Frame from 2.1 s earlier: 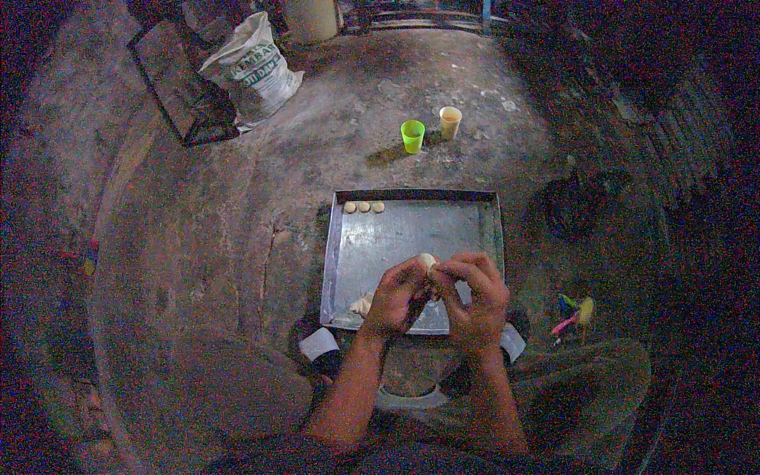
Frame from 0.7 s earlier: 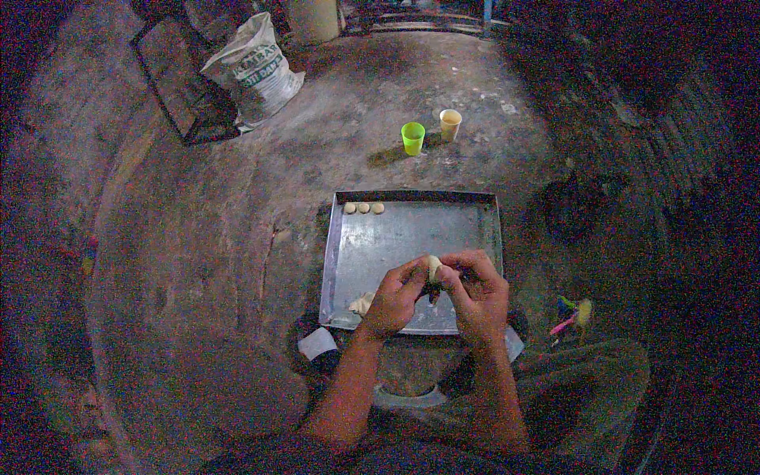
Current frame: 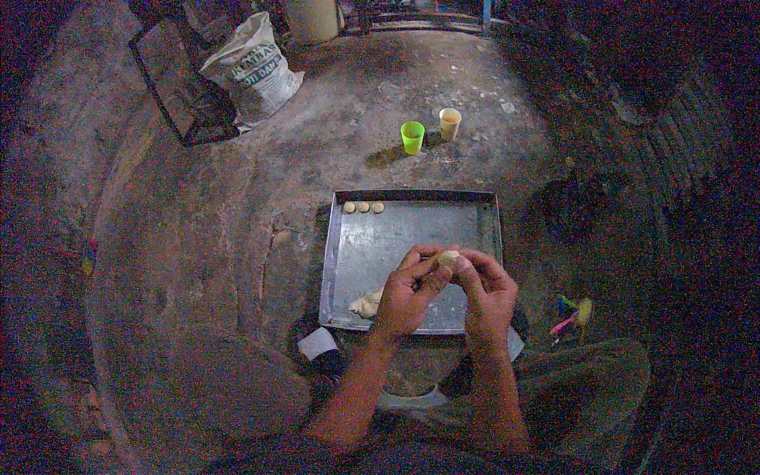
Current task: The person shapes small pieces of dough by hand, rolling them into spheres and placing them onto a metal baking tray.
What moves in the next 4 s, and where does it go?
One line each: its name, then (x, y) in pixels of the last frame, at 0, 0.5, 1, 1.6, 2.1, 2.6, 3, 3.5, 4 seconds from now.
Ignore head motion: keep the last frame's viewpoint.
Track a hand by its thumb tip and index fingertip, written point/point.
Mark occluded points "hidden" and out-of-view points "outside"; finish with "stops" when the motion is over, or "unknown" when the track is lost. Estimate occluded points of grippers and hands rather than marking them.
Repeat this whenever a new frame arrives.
small pale dough ball: (449, 260) (455, 264) (451, 262) (448, 264) (437, 262) (445, 264) (433, 254) (446, 238) (449, 222)
left hand: (446, 271)/(451, 257) (447, 270)/(446, 252) (445, 269)/(444, 251) (438, 265)/(438, 248) (435, 259)/(449, 254) (432, 261)/(442, 249) (426, 252)/(428, 246) (432, 233)/(438, 228) (440, 229)/(442, 231)
right hand: (459, 260)/(457, 254) (461, 261)/(457, 257) (458, 263)/(454, 262) (453, 264)/(450, 263) (448, 264)/(438, 268) (458, 252)/(448, 261) (441, 255)/(440, 252) (454, 226)/(449, 241) (463, 216)/(454, 227)

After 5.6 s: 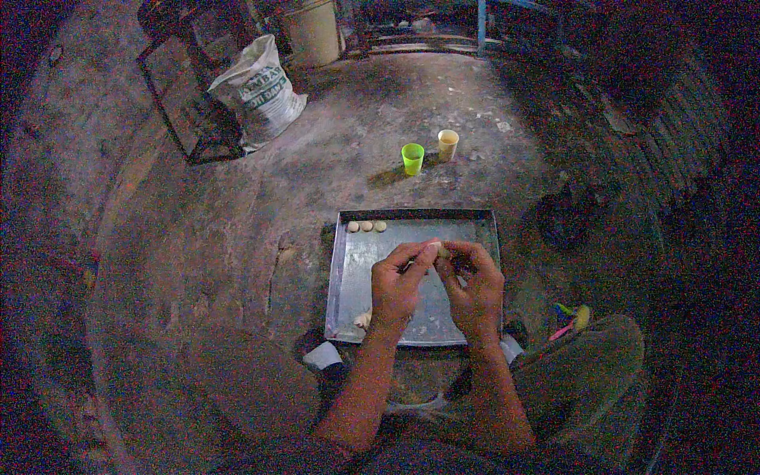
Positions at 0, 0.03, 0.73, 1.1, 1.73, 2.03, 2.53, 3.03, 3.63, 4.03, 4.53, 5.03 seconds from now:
left hand: (433, 251)/(432, 243) (431, 251)/(430, 244) (418, 245)/(421, 239) (412, 248)/(425, 242) (413, 251)/(420, 245) (422, 255)/(427, 244) (425, 255)/(437, 248) (430, 253)/(434, 248) (431, 255)/(428, 240) (427, 253)/(429, 250) (428, 252)/(432, 249) (422, 250)/(428, 247)
right hand: (441, 260)/(447, 245) (440, 260)/(446, 245) (437, 261)/(442, 246) (425, 269)/(435, 251) (432, 263)/(439, 249) (435, 266)/(441, 254) (439, 264)/(446, 256) (447, 259)/(448, 256) (449, 253)/(445, 252) (445, 258)/(443, 257) (437, 264)/(439, 261) (437, 264)/(440, 255)

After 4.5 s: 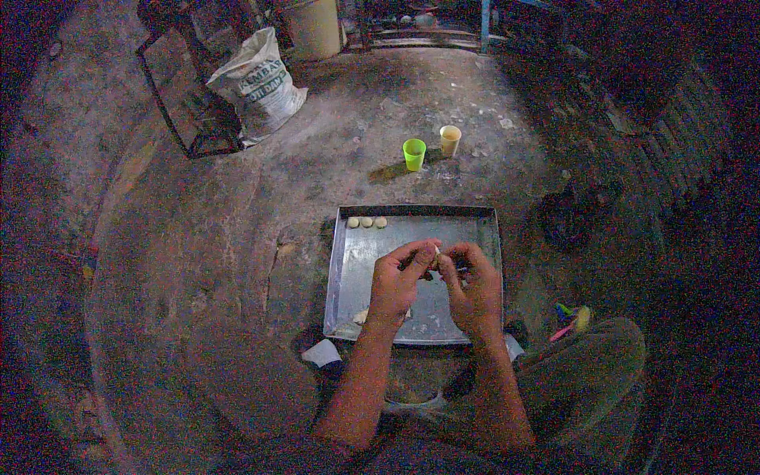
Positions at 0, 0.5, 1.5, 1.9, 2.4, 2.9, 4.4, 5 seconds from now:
left hand: (432, 248)/(436, 246) (426, 246)/(432, 244) (435, 249)/(439, 239) (431, 249)/(435, 243) (442, 253)/(440, 246) (438, 249)/(439, 250) (423, 242)/(427, 237) (416, 242)/(422, 237)
right hand: (442, 260)/(444, 257) (441, 260)/(445, 251) (454, 252)/(453, 248) (454, 252)/(454, 251) (458, 251)/(453, 255) (450, 254)/(450, 261) (434, 264)/(442, 241) (428, 265)/(438, 249)

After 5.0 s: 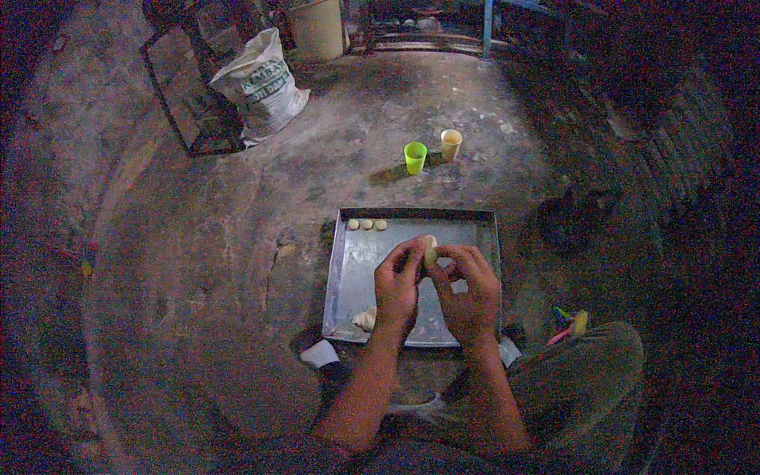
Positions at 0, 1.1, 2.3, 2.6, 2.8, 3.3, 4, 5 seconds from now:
small pale dough ball: (429, 251) (435, 250) (439, 254) (444, 246) (430, 245) (425, 250) (445, 265) (446, 277)
left hand: (419, 245)/(424, 241) (425, 247)/(429, 238) (425, 248)/(440, 242) (435, 251)/(431, 231) (431, 253)/(425, 233) (424, 250)/(418, 227) (436, 265)/(443, 255) (428, 301)/(414, 300)
right hand: (431, 268)/(441, 253) (437, 266)/(446, 249) (439, 269)/(455, 244) (444, 263)/(454, 249) (441, 264)/(446, 252) (430, 270)/(448, 236) (440, 277)/(452, 251) (451, 279)/(462, 267)

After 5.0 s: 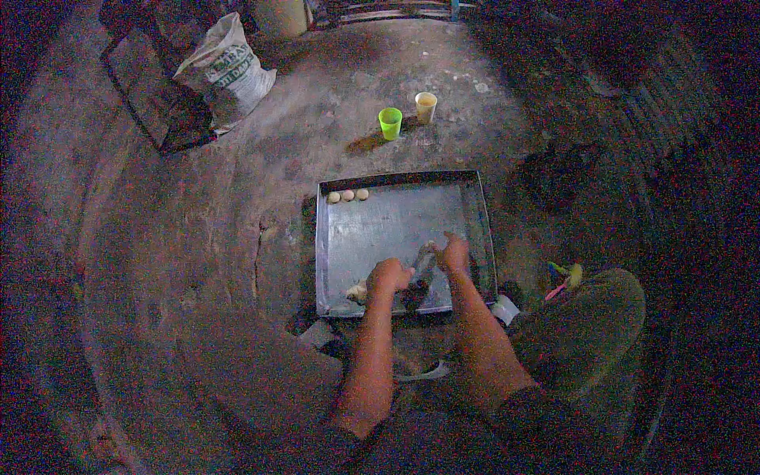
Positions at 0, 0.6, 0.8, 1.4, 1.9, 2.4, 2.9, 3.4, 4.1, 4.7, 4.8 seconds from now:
small pale dough ball: (431, 248) (368, 202) (353, 209) (351, 229) (359, 221) (357, 211) (358, 188) stops
left hand: (412, 272)/(398, 272) (349, 213)/(363, 211) (337, 214)/(350, 211) (334, 225)/(346, 227) (345, 225)/(348, 220) (342, 209)/(350, 198) (354, 189)/(349, 174) (358, 191)/(359, 172) (354, 189)/(349, 175) (355, 192)/(358, 172) (354, 193)/(359, 173)
right hand: (437, 250)/(448, 237) (360, 210)/(372, 189) (347, 226)/(353, 198) (359, 247)/(349, 221) (362, 243)/(362, 211) (360, 230)/(358, 203) (372, 200)/(368, 178) (369, 196)/(372, 186) (364, 194)/(361, 180) (366, 185)/(367, 186) (367, 180)/(365, 187)

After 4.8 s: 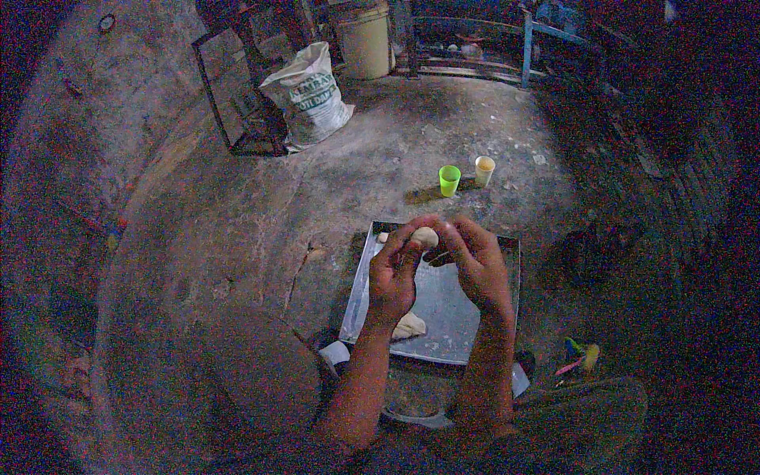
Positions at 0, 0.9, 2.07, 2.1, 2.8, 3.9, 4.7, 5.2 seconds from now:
small pale dough ball: (424, 239) (419, 241) (402, 243) (403, 243) (420, 246) (435, 245) (430, 243) (432, 237)
left hand: (421, 239)/(429, 220) (415, 245)/(430, 222) (379, 242)/(422, 225) (382, 242)/(424, 225) (398, 242)/(432, 224) (421, 239)/(441, 238) (416, 239)/(434, 250) (430, 245)/(437, 235)
right hand: (437, 229)/(432, 236) (437, 230)/(430, 234) (411, 263)/(418, 246) (412, 261)/(419, 246) (422, 255)/(432, 234) (437, 260)/(447, 241) (435, 259)/(439, 244) (443, 248)/(446, 237)

